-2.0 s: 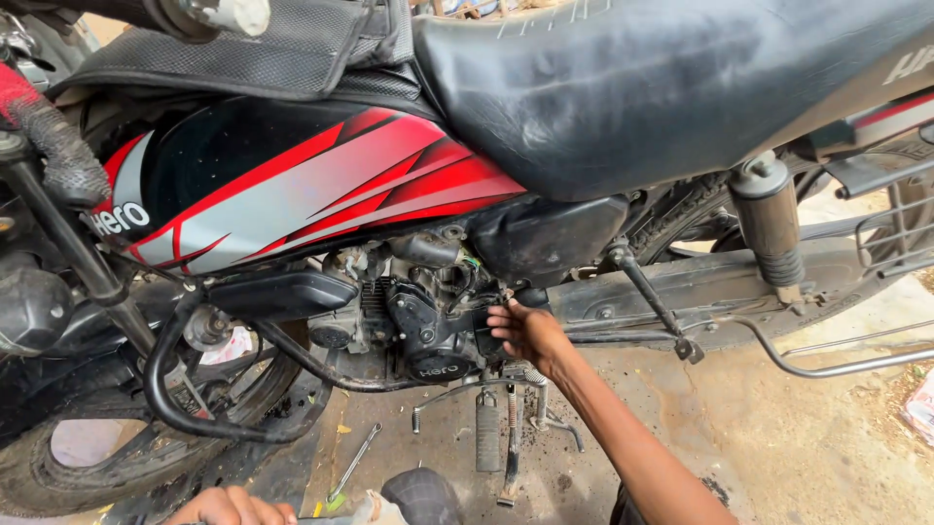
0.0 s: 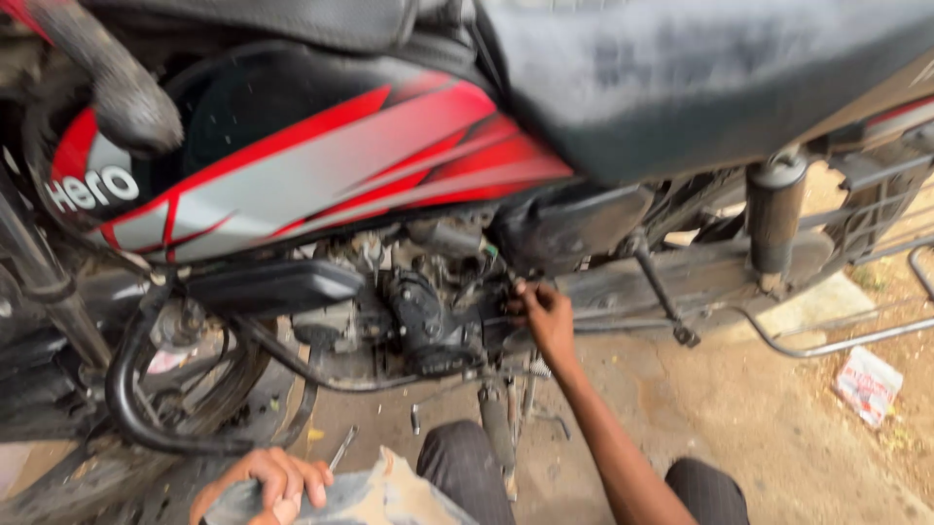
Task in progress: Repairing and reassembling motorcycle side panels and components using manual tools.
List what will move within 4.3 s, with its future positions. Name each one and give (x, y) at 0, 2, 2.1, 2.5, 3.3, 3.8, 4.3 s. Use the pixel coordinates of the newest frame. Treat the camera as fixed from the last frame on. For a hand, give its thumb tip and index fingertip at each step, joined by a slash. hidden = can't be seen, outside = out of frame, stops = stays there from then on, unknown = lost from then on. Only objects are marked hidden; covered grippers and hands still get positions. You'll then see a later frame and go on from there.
black, red and silver HF Deluxe side panel: (350, 499) hidden (441, 494) (594, 287) (594, 262) (590, 249) (579, 245)
right hand: (523, 284)/(516, 290) (664, 449)/(661, 454) (741, 382)/(720, 382) (747, 267)/(728, 292) (744, 230)/(725, 263) (736, 230)/(715, 255) (727, 230)/(712, 256)

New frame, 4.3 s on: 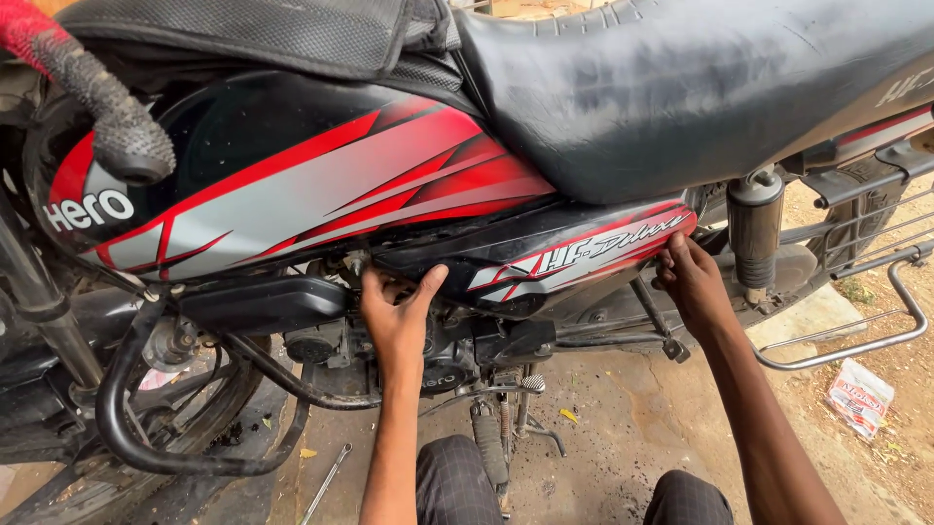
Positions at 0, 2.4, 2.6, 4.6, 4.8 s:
right hand: (678, 238)/(668, 263) (665, 441)/(671, 442) (648, 471)/(654, 472) (691, 183)/(690, 173) (682, 183)/(678, 180)

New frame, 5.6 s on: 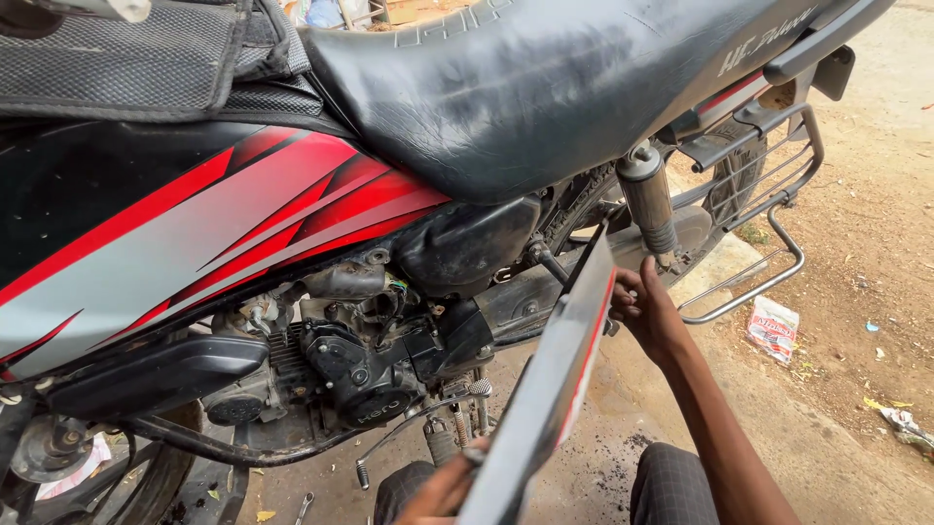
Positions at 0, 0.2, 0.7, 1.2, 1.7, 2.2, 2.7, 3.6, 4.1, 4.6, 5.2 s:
black, red and silver HF Deluxe side panel: (552, 379) (621, 357) (530, 312) (504, 288) (501, 274) (503, 267) (500, 264) (495, 265) (499, 258) (504, 259) (490, 249)
left hand: outside/(524, 495) (658, 502)/(645, 472) (479, 416)/(464, 366) (413, 343)/(403, 303) (406, 334)/(398, 285) (409, 328)/(400, 286) (402, 310)/(343, 299) (387, 312)/(356, 298) (392, 306)/(358, 293) stops
right hand: (652, 261)/(603, 282) (664, 265)/(636, 281) (632, 232)/(626, 263) (616, 239)/(603, 243) (615, 231)/(604, 239) (615, 228)/(607, 239) (607, 226)/(604, 240) (608, 224)/(607, 230) (614, 214)/(617, 221) (621, 214)/(619, 220) (374, 260)/(374, 241)

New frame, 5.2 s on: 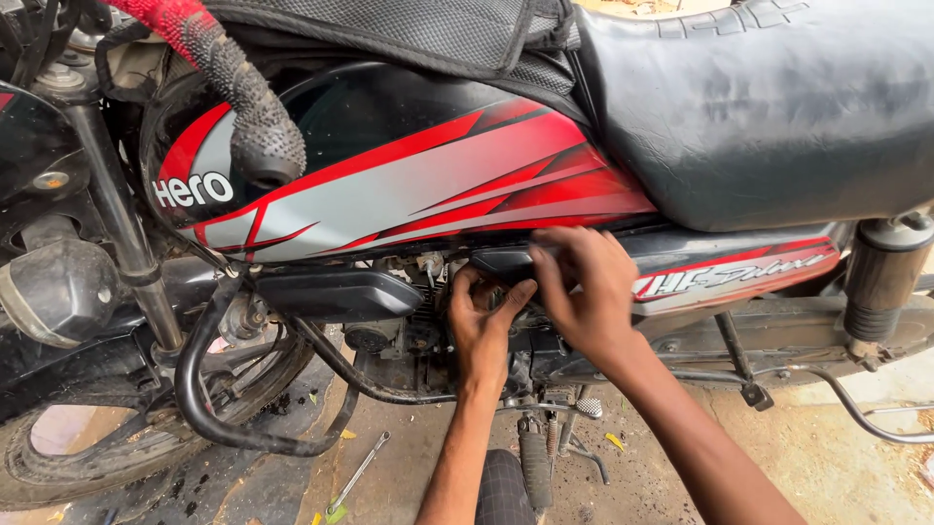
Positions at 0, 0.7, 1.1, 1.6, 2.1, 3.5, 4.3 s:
black, red and silver HF Deluxe side panel: (660, 271) (643, 267) (648, 273) (616, 266) (619, 268) (622, 268) (630, 268)
left hand: (529, 288)/(498, 262) (511, 296)/(486, 273) (515, 292)/(486, 270) (512, 291)/(483, 268) (512, 279)/(485, 259) stops
right hand: (540, 244)/(548, 226) (495, 212)/(498, 205) (547, 202)/(543, 199) (686, 112)/(680, 111) (680, 112)/(676, 112) (520, 206)/(514, 201) (501, 218)/(505, 205)

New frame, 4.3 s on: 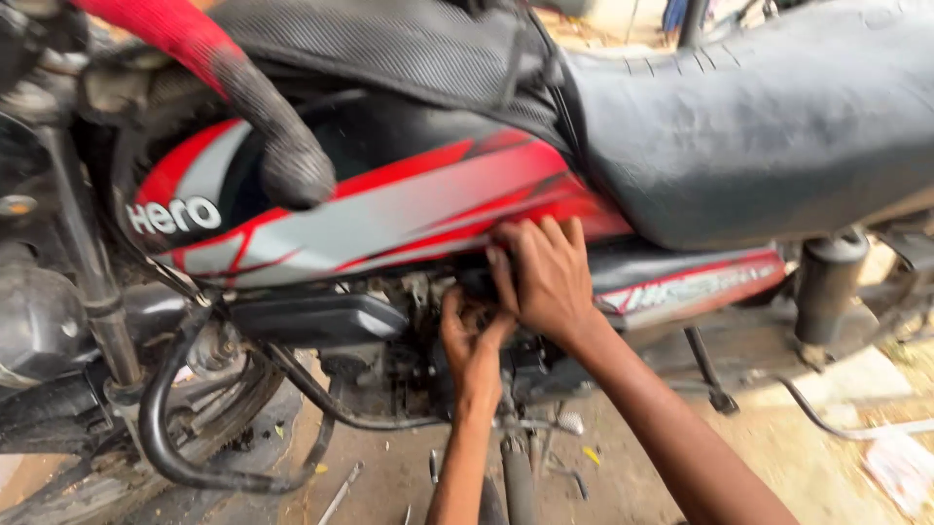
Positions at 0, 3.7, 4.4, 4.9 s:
black, red and silver HF Deluxe side panel: (628, 287) (618, 321) (599, 299) (636, 319)
left hand: (516, 306)/(485, 285) (449, 411)/(433, 378) (504, 312)/(464, 285) (512, 319)/(478, 290)
right hand: (502, 244)/(507, 231) (456, 302)/(466, 273) (686, 307)/(706, 296) (808, 446)/(837, 436)

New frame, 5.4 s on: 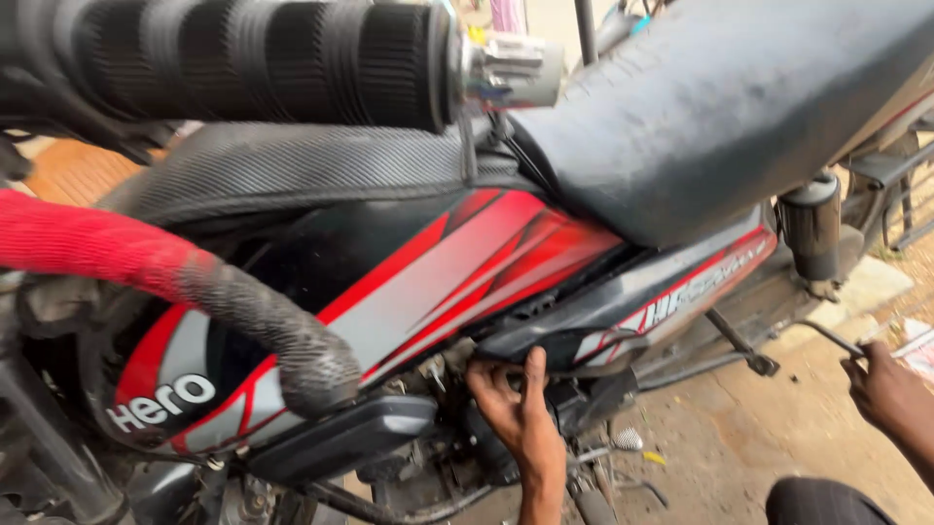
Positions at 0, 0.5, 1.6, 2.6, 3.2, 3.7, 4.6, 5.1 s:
black, red and silver HF Deluxe side panel: (642, 303) (665, 307) (629, 305) (621, 297) (637, 301) (636, 294) (651, 285) (678, 287)
left hand: (536, 351)/(503, 345) (559, 358)/(498, 338) (522, 341)/(482, 333) (581, 366)/(564, 348) (590, 368)/(582, 368) (591, 365)/(583, 364) (583, 357)/(575, 362) (588, 358)/(579, 356)
right hand: (842, 360)/(864, 355) (860, 376)/(878, 372) (750, 274)/(736, 301) (730, 246)/(716, 262) (750, 261)/(751, 276) (754, 254)/(744, 270) (534, 366)/(552, 291) (566, 362)/(590, 280)

